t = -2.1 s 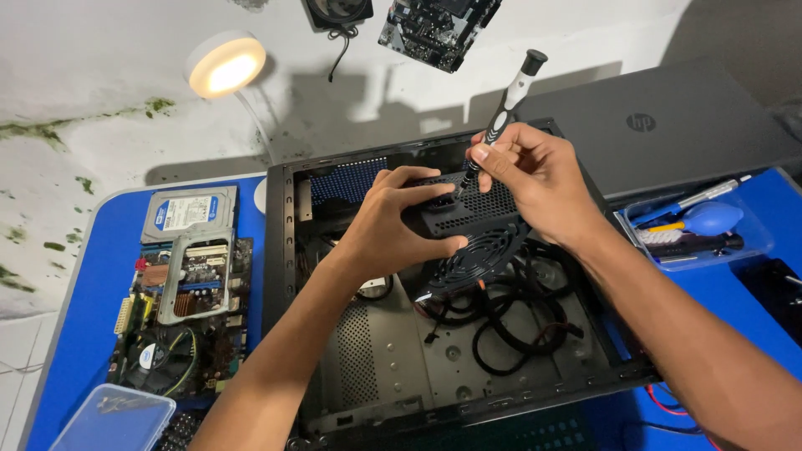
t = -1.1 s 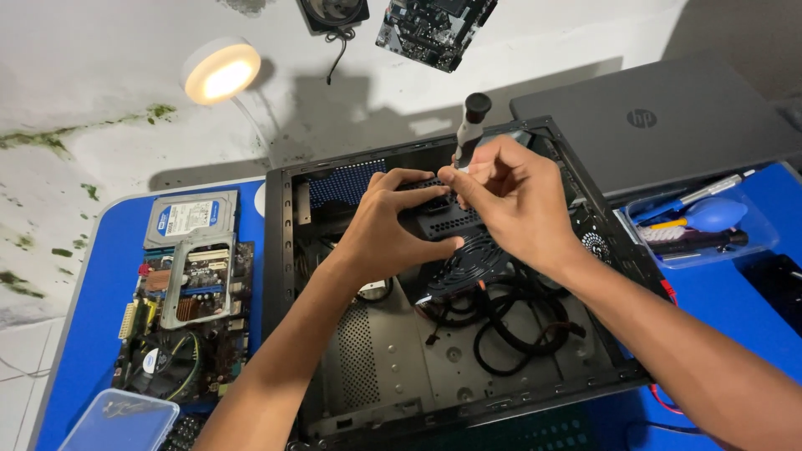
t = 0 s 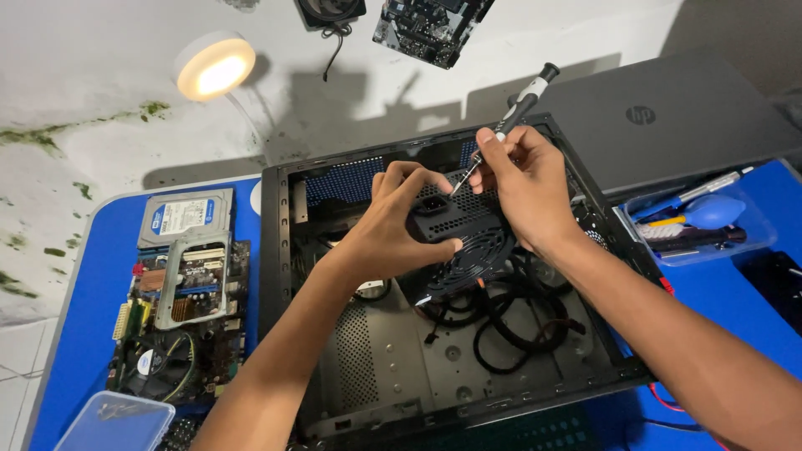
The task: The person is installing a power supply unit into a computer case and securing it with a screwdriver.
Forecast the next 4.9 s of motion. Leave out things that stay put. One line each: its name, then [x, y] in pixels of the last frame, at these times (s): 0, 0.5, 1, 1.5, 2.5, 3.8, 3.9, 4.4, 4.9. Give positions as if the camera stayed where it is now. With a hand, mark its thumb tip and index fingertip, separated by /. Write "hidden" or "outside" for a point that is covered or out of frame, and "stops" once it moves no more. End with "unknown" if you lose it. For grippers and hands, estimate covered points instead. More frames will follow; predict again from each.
black and white screwdriver: [508, 124] [503, 118] [503, 116] [503, 114] [493, 119] [481, 128] [482, 129] [484, 123] [491, 132]
left hand: [464, 254]/[448, 193] [460, 251]/[446, 196] [458, 252]/[442, 198] [456, 252]/[440, 201] stops
right hand: [485, 132]/[490, 161] [476, 136]/[482, 158] [478, 137]/[470, 154] [478, 138]/[469, 149] [477, 143]/[459, 145] [445, 163]/[472, 180] [447, 161]/[473, 180] [463, 150]/[453, 142] [479, 171]/[484, 171]

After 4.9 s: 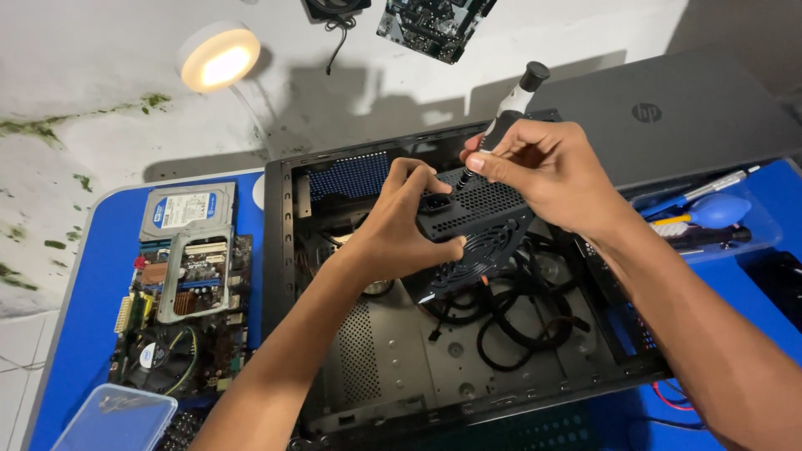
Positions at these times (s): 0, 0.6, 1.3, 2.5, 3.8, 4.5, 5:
black and white screwdriver: [499, 128] [492, 128] [491, 117] [491, 123] [481, 122] [530, 145] [534, 137]
right hand: [487, 168]/[492, 167] [463, 162]/[488, 168] [479, 148]/[474, 130] [473, 148]/[481, 148] [479, 147]/[478, 125] [463, 151]/[480, 119] [504, 110]/[501, 120]

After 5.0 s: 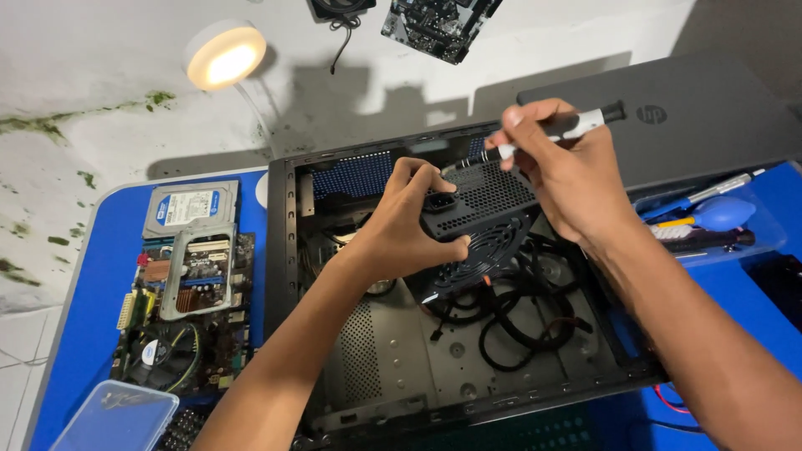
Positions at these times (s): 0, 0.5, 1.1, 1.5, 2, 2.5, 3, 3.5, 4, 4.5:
black and white screwdriver: [539, 138] [509, 120] [505, 120] [506, 122] [498, 121] [489, 123] [499, 120] [496, 124] [494, 130] [501, 123]
right hand: [509, 111]/[505, 121] [495, 140]/[501, 120] [484, 147]/[487, 118] [486, 142]/[482, 114] [481, 146]/[471, 119] [464, 155]/[485, 151] [483, 144]/[470, 120] [476, 156]/[475, 141] [471, 166]/[493, 160] [490, 149]/[508, 167]

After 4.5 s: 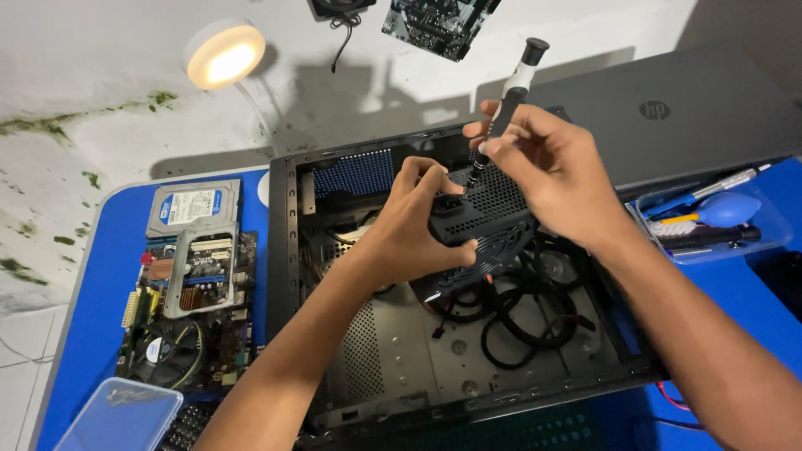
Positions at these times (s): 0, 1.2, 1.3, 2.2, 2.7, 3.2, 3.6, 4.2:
right hand: [491, 144]/[508, 163] [488, 150]/[469, 130] [482, 152]/[502, 177] [469, 164]/[509, 170] [484, 142]/[485, 159] [480, 165]/[494, 176] [469, 156]/[502, 162] [482, 159]/[516, 181]

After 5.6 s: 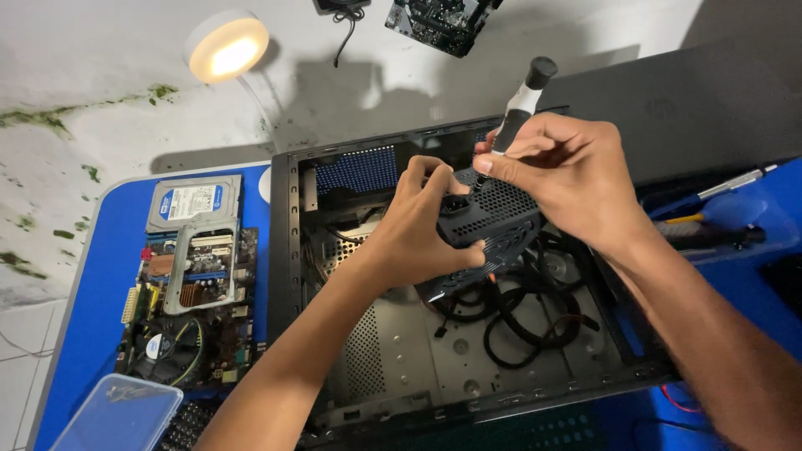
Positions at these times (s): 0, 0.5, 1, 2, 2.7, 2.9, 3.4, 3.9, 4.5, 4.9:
black and white screwdriver: [508, 130] [511, 116] [507, 121] [503, 120] [514, 127] [509, 122] [505, 144] [492, 117] [507, 126] [507, 120]
right hand: [482, 165]/[504, 173] [481, 151]/[493, 113] [493, 162]/[484, 128] [491, 159]/[477, 137] [490, 157]/[479, 123] [495, 159]/[472, 128] [475, 184]/[486, 168] [495, 149]/[471, 126] [482, 166]/[511, 165] [497, 147]/[500, 169]

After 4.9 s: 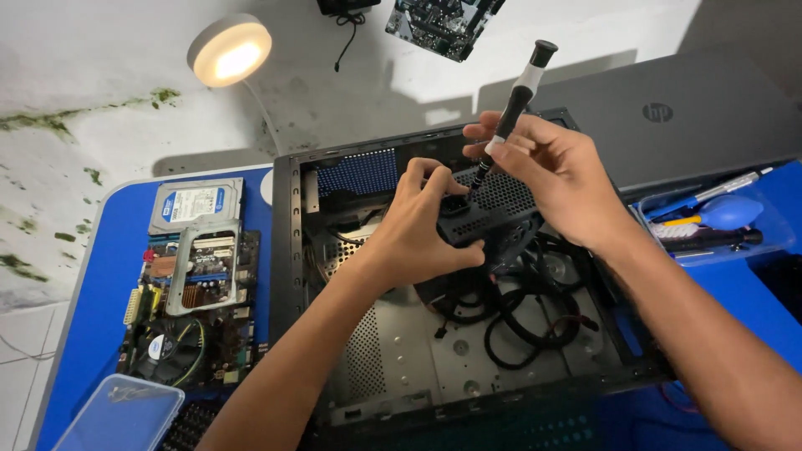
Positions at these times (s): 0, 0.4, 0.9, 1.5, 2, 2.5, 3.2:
black and white screwdriver: [506, 121] [511, 132] [504, 121] [526, 129] [508, 122] [519, 129] [516, 125]
right hand: [497, 148]/[500, 169] [486, 165]/[526, 164] [498, 148]/[486, 120] [482, 157]/[504, 142] [491, 155]/[492, 168] [481, 160]/[515, 166] [484, 161]/[519, 160]

